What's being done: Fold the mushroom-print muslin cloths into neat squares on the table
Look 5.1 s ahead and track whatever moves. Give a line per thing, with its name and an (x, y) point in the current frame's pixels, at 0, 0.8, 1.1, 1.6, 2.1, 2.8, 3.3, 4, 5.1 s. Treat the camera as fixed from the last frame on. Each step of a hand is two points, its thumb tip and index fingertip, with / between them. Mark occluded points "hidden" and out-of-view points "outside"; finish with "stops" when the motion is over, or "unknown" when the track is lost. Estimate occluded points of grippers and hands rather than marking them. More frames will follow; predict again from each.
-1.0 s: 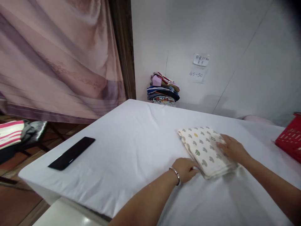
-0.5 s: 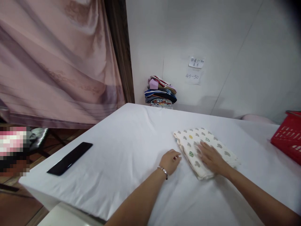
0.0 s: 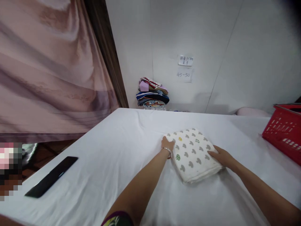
mushroom-print muslin cloth: (194, 154) (181, 149) (180, 149) (181, 148) (181, 149) (182, 150) stops
left hand: (174, 140)/(168, 136) (194, 163)/(190, 150) (193, 162)/(189, 150) (192, 163)/(189, 150) (192, 162)/(189, 150) (194, 163)/(190, 151) (190, 166)/(189, 155) (160, 157)/(158, 157) (172, 149)/(165, 140)
right hand: (209, 151)/(209, 147) (190, 147)/(190, 139) (203, 139)/(200, 139) (196, 135)/(196, 139) (197, 135)/(197, 139) (198, 134)/(198, 133) (181, 149)/(180, 142) (181, 150)/(180, 142) (179, 141)/(179, 134)

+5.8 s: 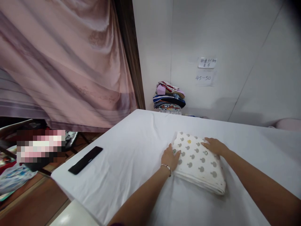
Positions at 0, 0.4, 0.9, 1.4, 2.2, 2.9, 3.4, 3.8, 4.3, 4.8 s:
mushroom-print muslin cloth: (198, 160) (191, 154) (187, 153) (191, 155) (189, 158) (189, 156) stops
left hand: (180, 153)/(172, 145) (173, 140)/(168, 133) (192, 178)/(187, 158) (173, 172)/(172, 162) (166, 165)/(168, 166) (166, 151)/(166, 154) (167, 154)/(167, 154) (167, 154)/(165, 154) (167, 153)/(167, 154) (163, 147)/(166, 148)
right hand: (202, 143)/(204, 138) (206, 151)/(212, 151) (202, 173)/(198, 155) (195, 179)/(189, 166) (173, 179)/(174, 177) (174, 178)/(173, 181) (174, 179)/(173, 181) (172, 180)/(170, 173) (175, 182)/(172, 179) (175, 182)/(172, 180)

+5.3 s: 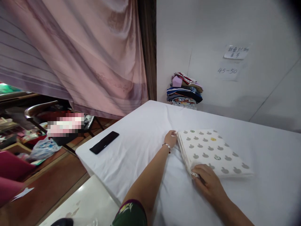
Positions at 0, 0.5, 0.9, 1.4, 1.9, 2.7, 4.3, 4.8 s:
mushroom-print muslin cloth: (212, 152) (212, 151) (212, 151) (211, 151) (211, 152) (212, 154) (210, 151) (204, 152)
left hand: (176, 137)/(176, 132) (178, 135)/(182, 131) (177, 133)/(180, 130) (177, 134)/(180, 132) (177, 137)/(179, 132) (188, 146)/(183, 152) (179, 135)/(176, 134) (179, 136)/(175, 130)
right hand: (196, 176)/(192, 173) (195, 177)/(191, 173) (197, 177)/(192, 175) (196, 176)/(192, 177) (197, 177)/(192, 178) (197, 179)/(192, 178) (196, 179)/(188, 171) (224, 161)/(220, 153)

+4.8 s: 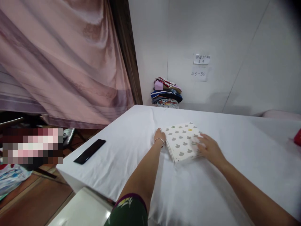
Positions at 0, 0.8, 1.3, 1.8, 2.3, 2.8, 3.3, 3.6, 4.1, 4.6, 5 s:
mushroom-print muslin cloth: (184, 142) (196, 144) (196, 141) (196, 143) (196, 144) (193, 146) (195, 144) (198, 151) (200, 153) (197, 152) (184, 139)
left hand: (163, 133)/(160, 129) (172, 140)/(175, 131) (179, 135)/(179, 130) (181, 136)/(180, 130) (182, 136)/(179, 131) (181, 137)/(179, 131) (182, 136)/(179, 131) (184, 151)/(179, 143) (183, 148)/(178, 140) (180, 140)/(176, 138) (169, 131)/(165, 129)
right hand: (198, 145)/(195, 140) (190, 153)/(187, 143) (185, 167)/(182, 150) (193, 153)/(190, 142) (195, 144)/(195, 137) (197, 131)/(198, 127) (196, 160)/(192, 150) (208, 159)/(203, 155) (207, 151)/(209, 145) (212, 150)/(220, 144) (200, 142)/(207, 139)

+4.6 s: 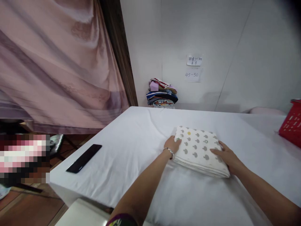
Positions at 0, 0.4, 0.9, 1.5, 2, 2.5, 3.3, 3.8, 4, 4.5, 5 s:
mushroom-print muslin cloth: (198, 149) (184, 138) (184, 136) (186, 136) (186, 136) (186, 136) (187, 136) (187, 136) (187, 136) stops
left hand: (180, 139)/(176, 137) (168, 131)/(164, 129) (201, 160)/(200, 145) (197, 153)/(198, 145) (192, 152)/(195, 143) (190, 151)/(194, 142) (195, 148)/(195, 148) (196, 154)/(198, 146) (198, 150)/(199, 145) (195, 157)/(199, 146) (192, 155)/(195, 146)
right hand: (211, 146)/(218, 140) (199, 139)/(206, 136) (202, 146)/(204, 141) (199, 152)/(201, 143) (198, 153)/(201, 140) (199, 154)/(202, 142) (199, 151)/(200, 141) stops

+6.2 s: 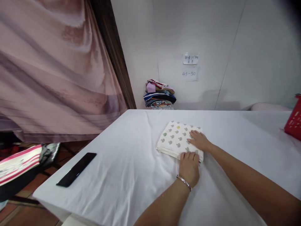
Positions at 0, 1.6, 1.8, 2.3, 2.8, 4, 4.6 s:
mushroom-print muslin cloth: (182, 140) (188, 139) stops
left hand: (197, 166)/(200, 159) (183, 154)/(184, 152) (182, 155)/(183, 152) (181, 152)/(182, 153) (182, 153)/(183, 154) stops

